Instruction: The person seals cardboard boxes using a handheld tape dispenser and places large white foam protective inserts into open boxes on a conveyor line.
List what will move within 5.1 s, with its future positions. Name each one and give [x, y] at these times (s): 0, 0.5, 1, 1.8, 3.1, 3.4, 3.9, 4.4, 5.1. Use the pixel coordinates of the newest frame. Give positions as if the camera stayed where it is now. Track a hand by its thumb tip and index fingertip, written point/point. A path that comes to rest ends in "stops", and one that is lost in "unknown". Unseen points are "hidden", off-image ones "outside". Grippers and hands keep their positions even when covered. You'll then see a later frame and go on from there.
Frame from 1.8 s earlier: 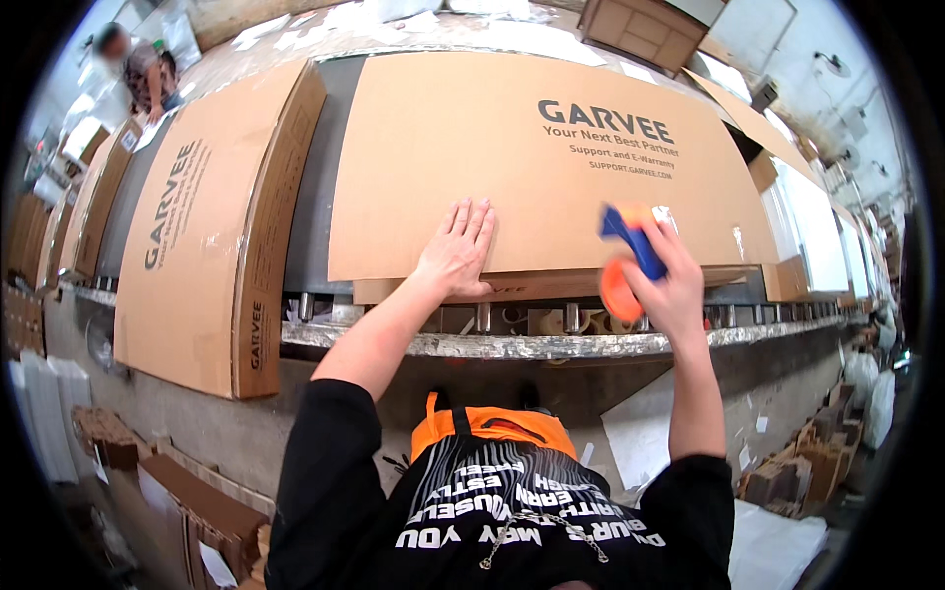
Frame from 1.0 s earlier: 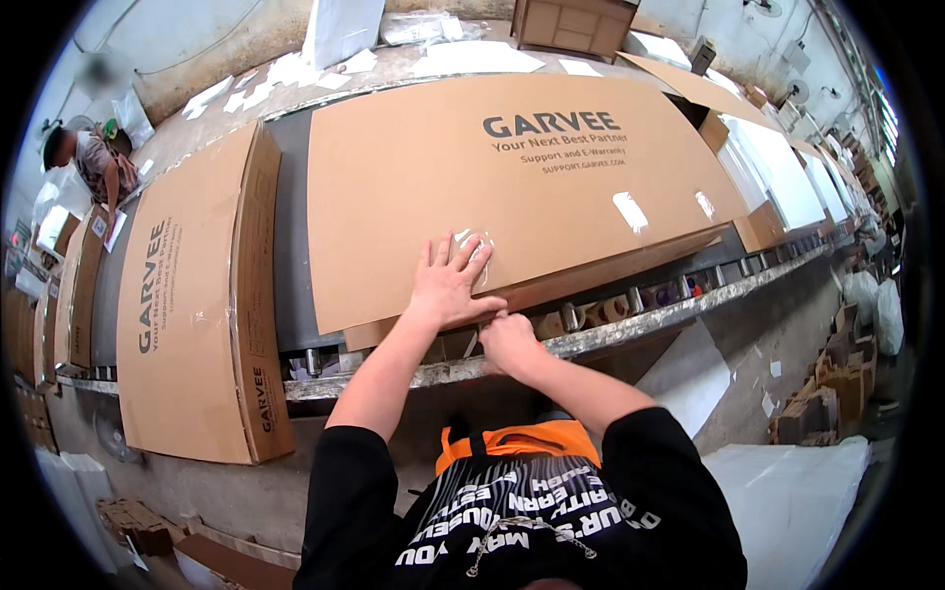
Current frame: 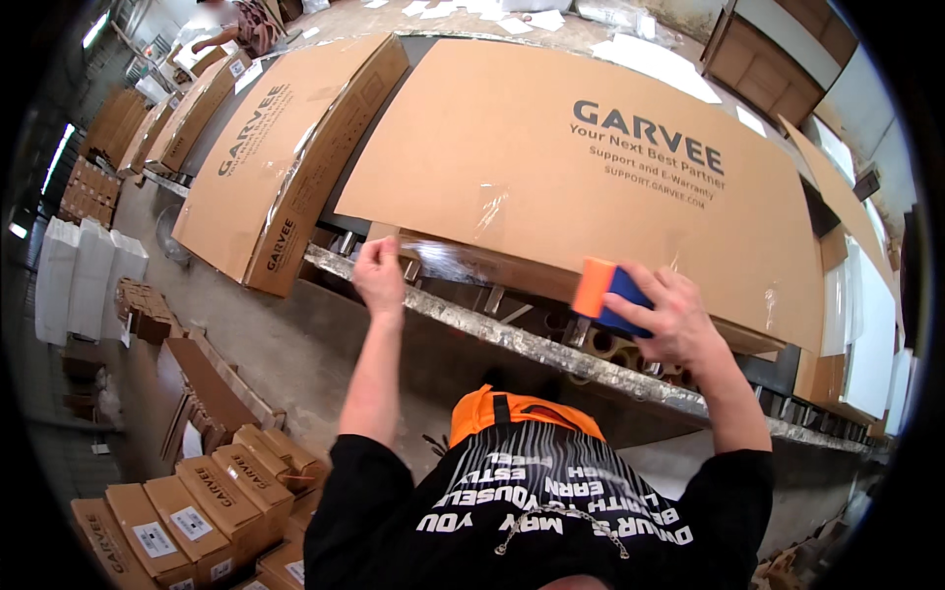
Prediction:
blue and orange tape dispenser: [611, 295] [586, 279] [559, 276] [799, 356] [738, 287] [698, 229] [662, 230] stops
large GARVEE cardboard box: [583, 180] [583, 180] [583, 180] [583, 180] [583, 180] [583, 180] [546, 189] [520, 196] [557, 194]
left hand: [395, 240]/[396, 248] [409, 222]/[396, 213] [455, 236]/[460, 213] [739, 346]/[746, 298] [444, 265]/[443, 194] [481, 279]/[469, 216] [601, 279]/[593, 258] [587, 287]/[583, 265] [535, 309]/[505, 283]
right hand: [639, 327]/[611, 301] [619, 317]/[588, 284] [573, 316]/[566, 283] [762, 368]/[761, 355] [754, 303]/[744, 295] [716, 228]/[705, 225] [727, 160]/[742, 147] [722, 129]/[718, 132] [752, 214]/[751, 222]

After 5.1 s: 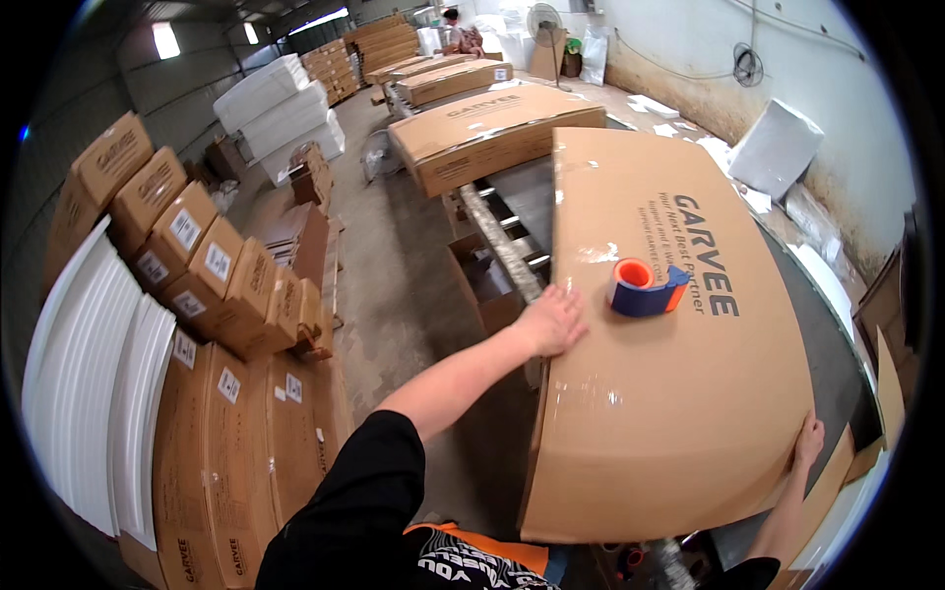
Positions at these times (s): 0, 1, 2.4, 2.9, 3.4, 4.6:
blue and orange tape dispenser: [645, 291] [645, 291] [653, 415] [673, 465] [579, 525] [410, 367]
large GARVEE cardboard box: [664, 302] [617, 318] [605, 318] [606, 305] stops
left hand: [583, 328]/[577, 299] [488, 411]/[509, 387] [538, 465]/[590, 440] [553, 477]/[598, 436] [562, 484]/[607, 444] [424, 344]/[446, 309]
right hand: [813, 411]/[810, 425] [603, 548]/[610, 538] [650, 415]/[692, 442] [670, 460]/[706, 436] [560, 534]/[578, 531] [386, 374]/[404, 383]

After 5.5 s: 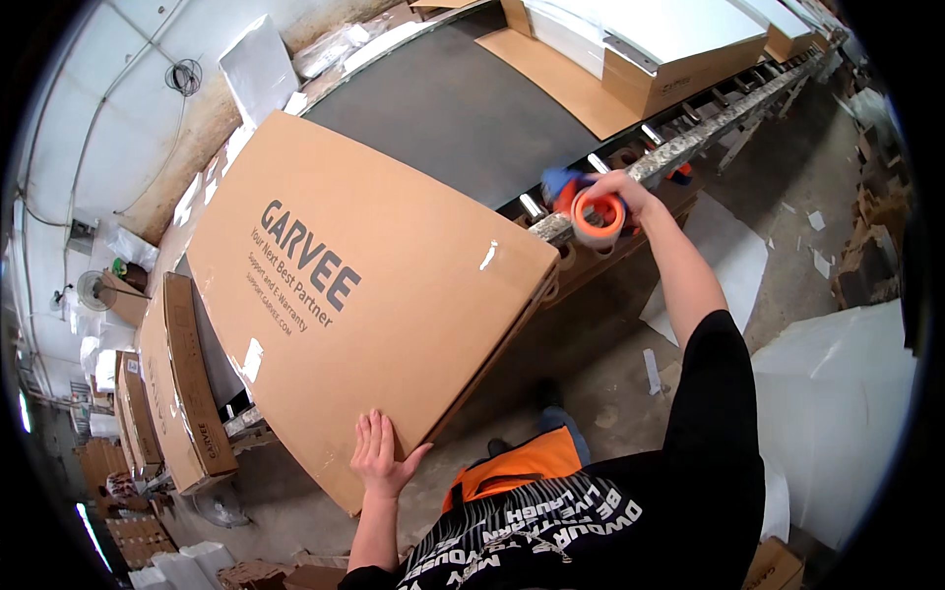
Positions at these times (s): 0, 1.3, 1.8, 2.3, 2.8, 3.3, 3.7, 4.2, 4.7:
blue and orange tape dispenser: [586, 208] [386, 518] [343, 475] [379, 501] [373, 498] [528, 451] [552, 321] [537, 376] [486, 412]
left hand: [425, 444]/[383, 419] [412, 470]/[410, 450] [361, 501]/[377, 485] [353, 502]/[374, 473] [348, 487]/[370, 495] [501, 354]/[520, 306] [463, 379]/[442, 314] [455, 374]/[431, 318] [402, 352]/[378, 318]
right hand: [593, 194]/[579, 192] [379, 533]/[394, 513] [340, 504]/[345, 485] [371, 516]/[382, 492] [380, 519]/[370, 492] [522, 461]/[546, 433] [558, 313]/[555, 282] [546, 363]/[518, 351] [503, 419]/[485, 364]

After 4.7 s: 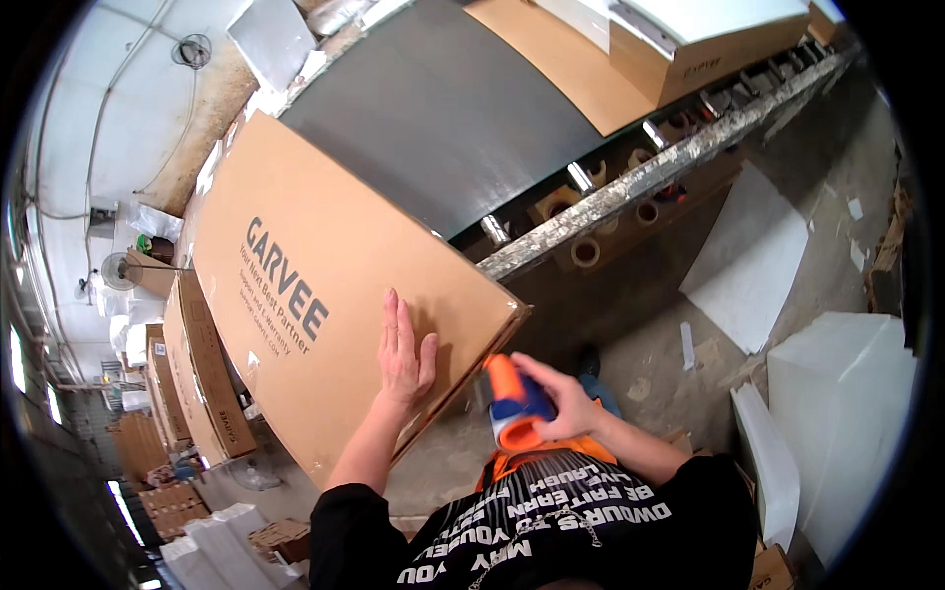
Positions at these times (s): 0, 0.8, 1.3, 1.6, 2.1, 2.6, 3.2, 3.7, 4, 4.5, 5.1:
blue and orange tape dispenser: [515, 404] [481, 242] [333, 178] [311, 217] [306, 229] [306, 229] [332, 160] [338, 146] stops
large GARVEE cardboard box: [332, 295] [327, 281] [292, 204] [289, 204] [286, 201] [309, 173] [291, 218] [280, 259] [291, 241] [307, 228] [354, 287]
left hand: [427, 342]/[401, 306] [347, 419]/[365, 399] [504, 255]/[482, 230] [363, 335]/[362, 328] [235, 335]/[242, 335] [249, 374]/[258, 368] [348, 402]/[359, 404] [224, 309]/[213, 312] [222, 278]/[230, 287] [228, 293]/[239, 302] [292, 405]/[305, 402]
right hand: [532, 419]/[518, 357] [488, 244]/[479, 198] [330, 167]/[331, 169] [295, 223]/[310, 204] [403, 213]/[404, 192] [428, 135]/[419, 121] [303, 150]/[303, 150] [324, 221]/[331, 190] [321, 340]/[337, 315] [329, 338]/[335, 317] [496, 307]/[505, 284]

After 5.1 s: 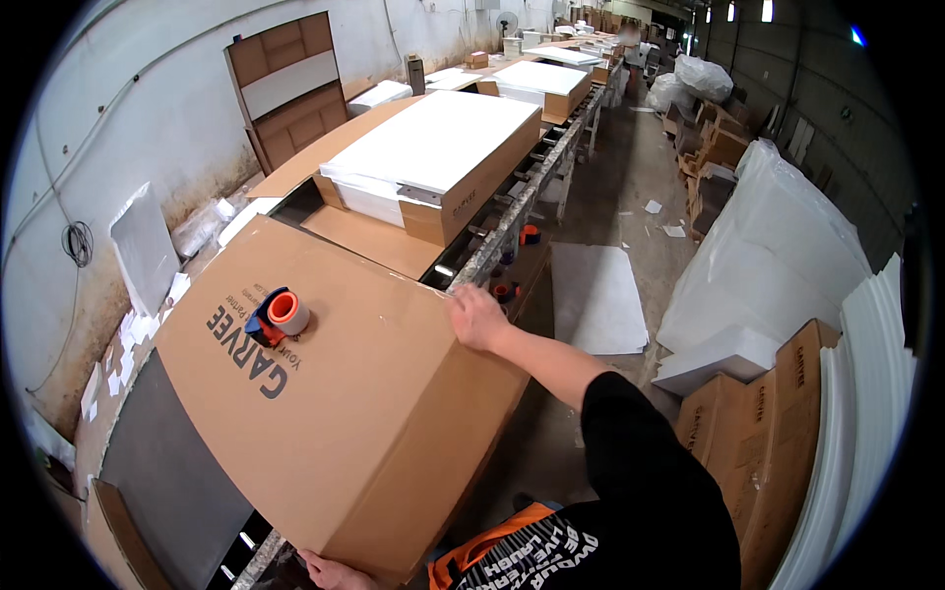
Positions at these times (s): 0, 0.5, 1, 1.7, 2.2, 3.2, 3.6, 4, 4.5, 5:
blue and orange tape dispenser: [278, 317] [278, 317] [278, 317] [278, 317] [278, 317] [460, 356] [482, 393] [502, 424] [455, 413] [321, 417]
large GARVEE cardboard box: [332, 383] [322, 384] [319, 379] [319, 370] [294, 372] [297, 384] stops
left hand: [296, 541]/[306, 544] [311, 569]/[313, 553] [322, 514]/[288, 515] [408, 449]/[361, 415] [435, 405]/[411, 355] [431, 404]/[408, 354] [427, 406]/[405, 356] [423, 406]/[398, 359] [406, 432]/[378, 387] [346, 529]/[306, 501]
right hand: [457, 325]/[455, 309] [458, 370]/[433, 363] [444, 355]/[418, 347] [455, 318]/[449, 329] [342, 299]/[326, 269] [448, 328]/[447, 319] [474, 372]/[472, 366] [506, 412]/[497, 395] [458, 405]/[474, 396] [300, 475]/[288, 448]

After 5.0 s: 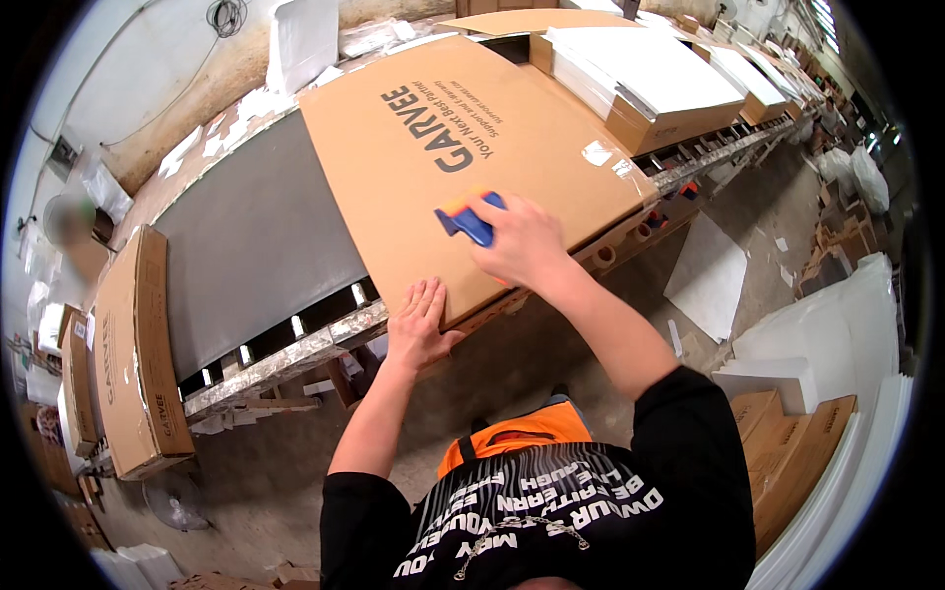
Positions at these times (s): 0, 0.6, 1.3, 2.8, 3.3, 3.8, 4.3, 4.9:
blue and orange tape dispenser: [472, 221] [529, 357] [657, 203] [357, 417] [338, 383] [344, 400] [414, 410] [321, 373]
left hand: [456, 334]/[439, 286] [440, 346]/[422, 300] [624, 227]/[609, 189] [430, 354]/[435, 343] [377, 356]/[426, 356] [373, 383]/[424, 352] [368, 365]/[415, 357] [360, 370]/[391, 376]
right hand: [484, 244]/[483, 215] [507, 375]/[501, 359] [662, 206]/[646, 200] [361, 422]/[384, 398] [336, 387]/[356, 361] [351, 403]/[371, 381] [409, 412]/[424, 388] [319, 393]/[328, 371]

